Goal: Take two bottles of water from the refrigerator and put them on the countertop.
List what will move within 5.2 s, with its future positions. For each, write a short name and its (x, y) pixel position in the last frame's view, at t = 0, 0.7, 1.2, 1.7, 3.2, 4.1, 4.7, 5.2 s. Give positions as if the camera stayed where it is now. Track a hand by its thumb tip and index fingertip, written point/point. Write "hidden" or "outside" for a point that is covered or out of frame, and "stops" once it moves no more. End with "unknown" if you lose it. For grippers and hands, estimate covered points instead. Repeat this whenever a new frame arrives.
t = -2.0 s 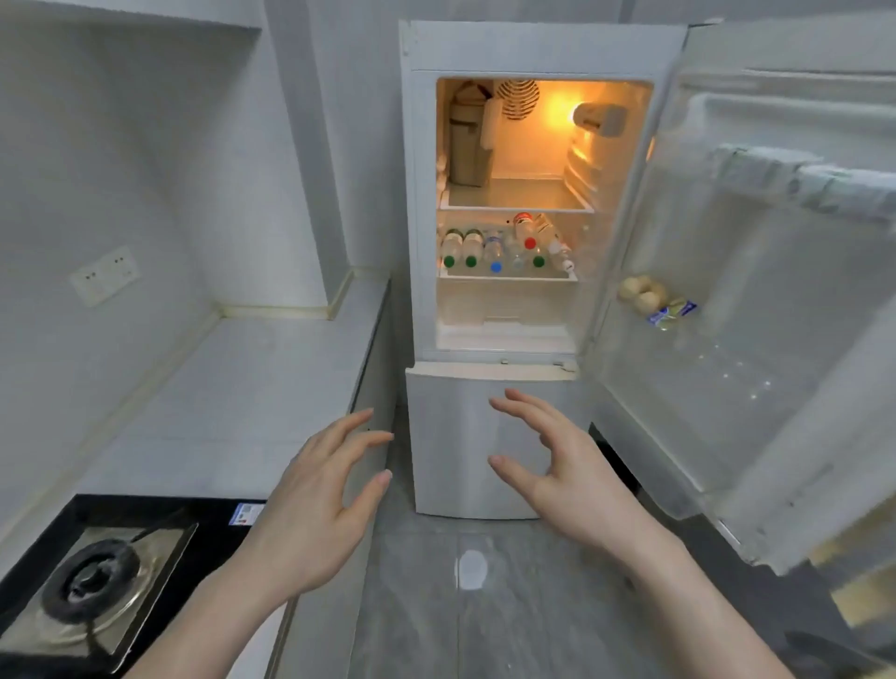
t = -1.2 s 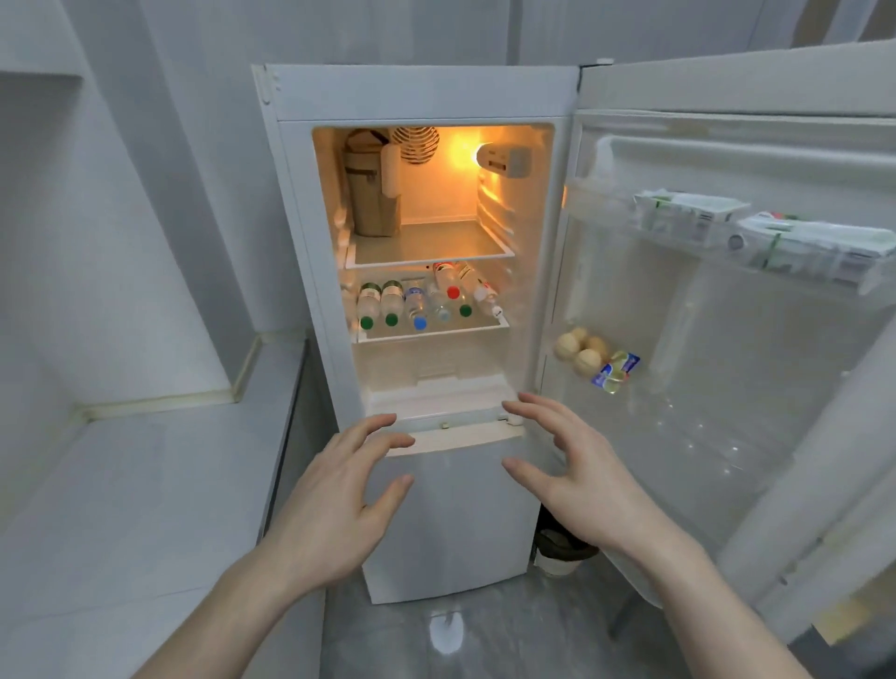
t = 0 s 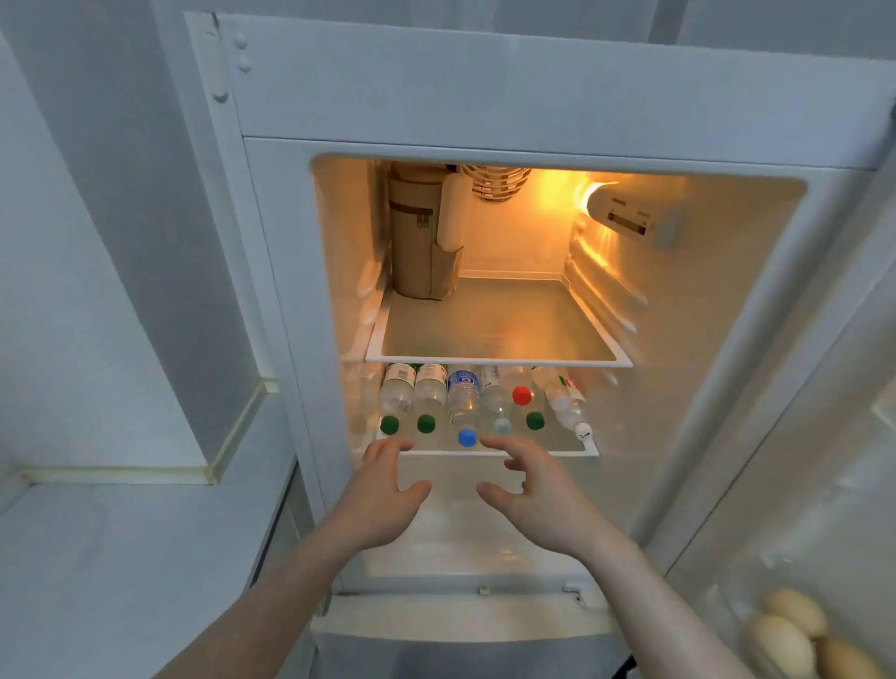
green-capped water bottle with green and white label: (396, 392) (396, 392) (399, 399) (396, 422) outside hidden hidden hidden
green-capped water bottle with green and white label: (430, 392) (430, 392) (431, 400) (437, 421) (366, 623) hidden hidden hidden
left hand: (429, 476)/(412, 438) (415, 439)/(400, 406) (403, 445)/(405, 412) (413, 496)/(414, 462) outside unknown
right hand: (481, 481)/(480, 434) (431, 437)/(421, 401) (456, 455)/(423, 425) (438, 484)/(444, 466) (360, 592)/(369, 578) unknown

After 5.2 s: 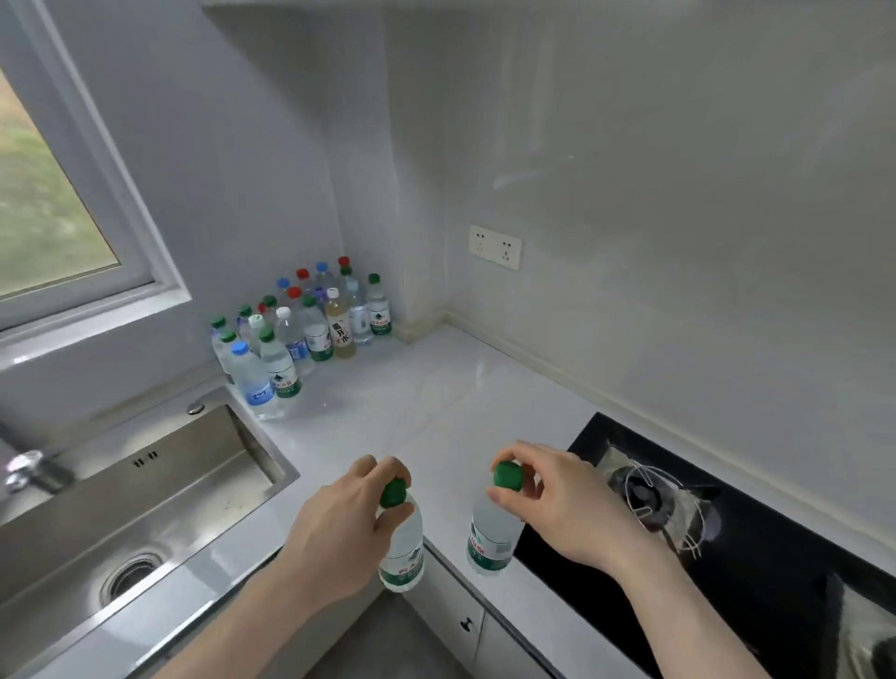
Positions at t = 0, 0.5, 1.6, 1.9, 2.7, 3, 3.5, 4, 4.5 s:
green-capped water bottle with green and white label: (402, 543) (371, 442) (318, 363) (311, 367) stops
green-capped water bottle with green and white label: (496, 524) (444, 417) (362, 350) (358, 350) (331, 347) stops
left hand: (410, 497)/(406, 482) (370, 384)/(364, 375) (310, 320)/(304, 311) (303, 322)/(293, 315) (297, 317)/(290, 311) (296, 315)/(290, 310) (294, 323)/(299, 314) (341, 331)/(350, 315) (472, 434)/(497, 415)
right hand: (490, 488)/(503, 477) (432, 375)/(439, 366) (344, 314)/(349, 309) (340, 317)/(343, 312) (313, 314)/(315, 309) (320, 312)/(319, 300) (323, 318)/(323, 299) (381, 346)/(388, 322) (528, 491)/(557, 449)

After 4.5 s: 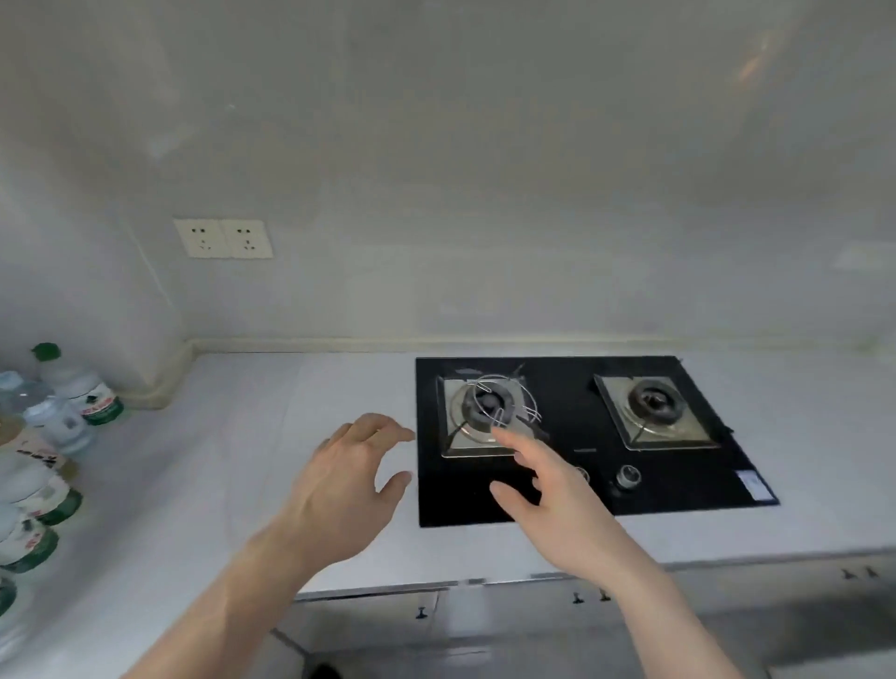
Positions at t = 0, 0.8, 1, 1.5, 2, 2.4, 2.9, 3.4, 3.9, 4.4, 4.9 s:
left hand: (404, 467)/(413, 431) outside outside outside outside outside outside outside outside outside outside
right hand: (495, 481)/(492, 425) outside outside outside outside outside outside outside outside outside outside

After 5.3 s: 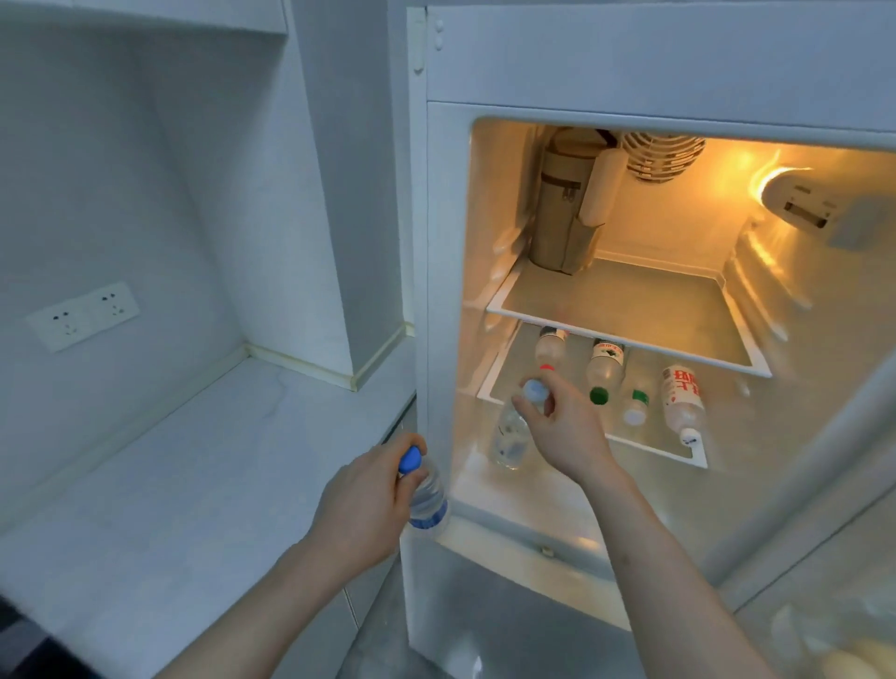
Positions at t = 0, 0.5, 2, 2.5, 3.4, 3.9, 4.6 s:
blue-capped water bottle with blue label: (426, 493) (288, 627) hidden hidden hidden hidden hidden
clear water bottle with pale blue cap: (514, 428) (402, 558) hidden hidden hidden hidden hidden
left hand: (416, 464)/(418, 462) (263, 607)/(253, 606) unknown
right hand: (518, 395)/(523, 389) (388, 528)/(390, 520) unknown

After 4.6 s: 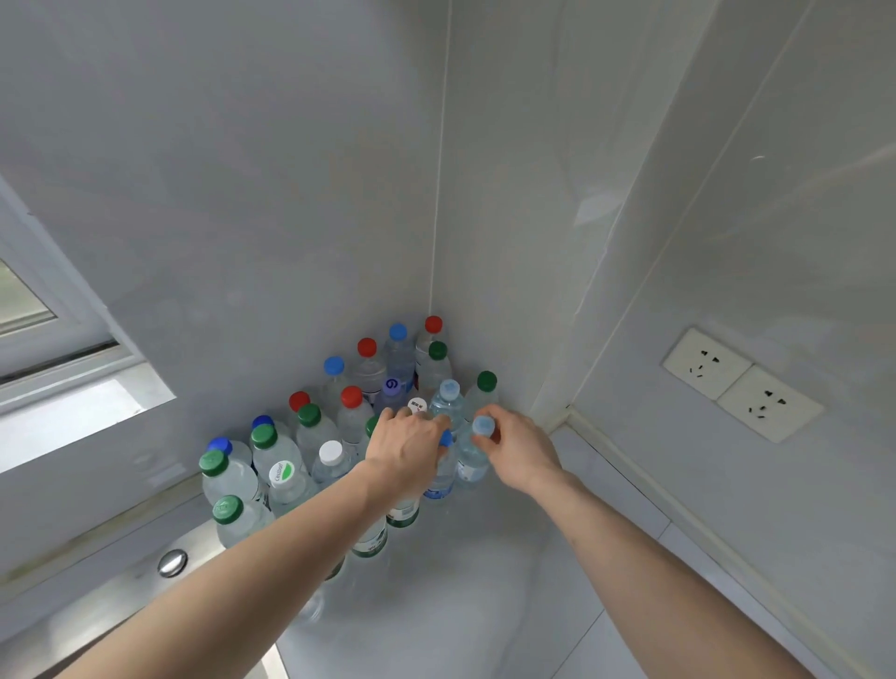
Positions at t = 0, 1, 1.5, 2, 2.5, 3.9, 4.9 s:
blue-capped water bottle with blue label: (441, 470) (430, 456) (430, 456) (430, 456) hidden hidden hidden
left hand: (442, 437)/(441, 422) (399, 597)/(415, 556) outside unknown
right hand: (476, 432)/(478, 426) (513, 613)/(516, 539) outside unknown

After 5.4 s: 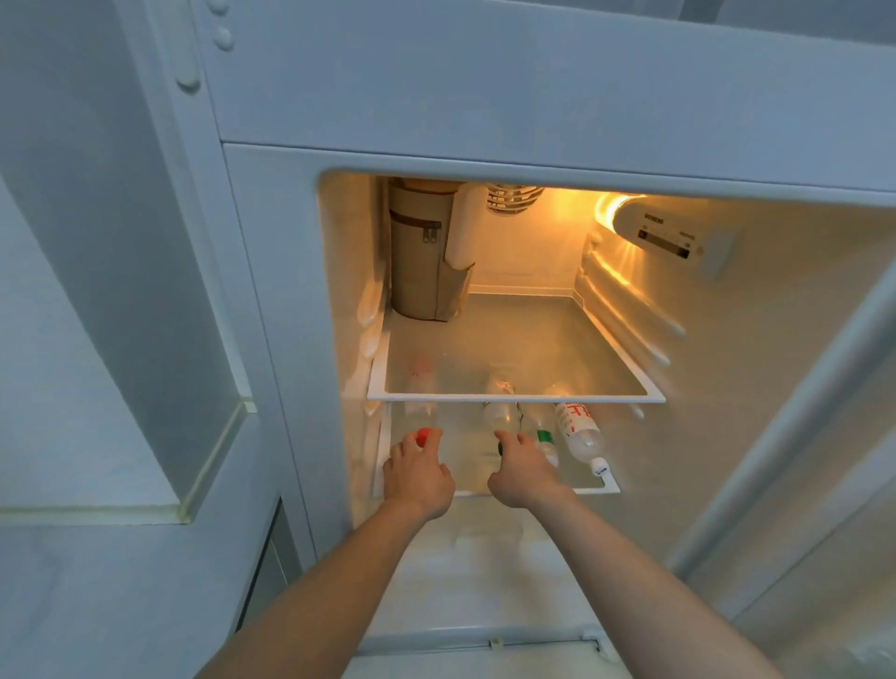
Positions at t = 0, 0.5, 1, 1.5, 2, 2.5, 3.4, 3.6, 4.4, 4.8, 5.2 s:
red-capped water bottle with red label: (421, 413) (421, 408) (433, 425) (430, 444) (448, 469) (457, 475) outside outside hidden hidden hidden
green-capped water bottle with green and white label: (500, 413) (501, 413) (488, 429) (506, 441) (513, 465) (507, 478) outside outside hidden hidden hidden
left hand: (442, 462)/(437, 429) (438, 461)/(434, 421) (444, 490)/(446, 463) (441, 516)/(447, 485) (447, 485)/(449, 471) (464, 473)/(461, 457) outside outside unknown
right hand: (497, 478)/(497, 432) (498, 480)/(492, 440) (504, 512)/(490, 477) (510, 513)/(501, 481) (517, 458)/(523, 439) (511, 460)/(517, 439) (482, 672)/(484, 640) outside unknown

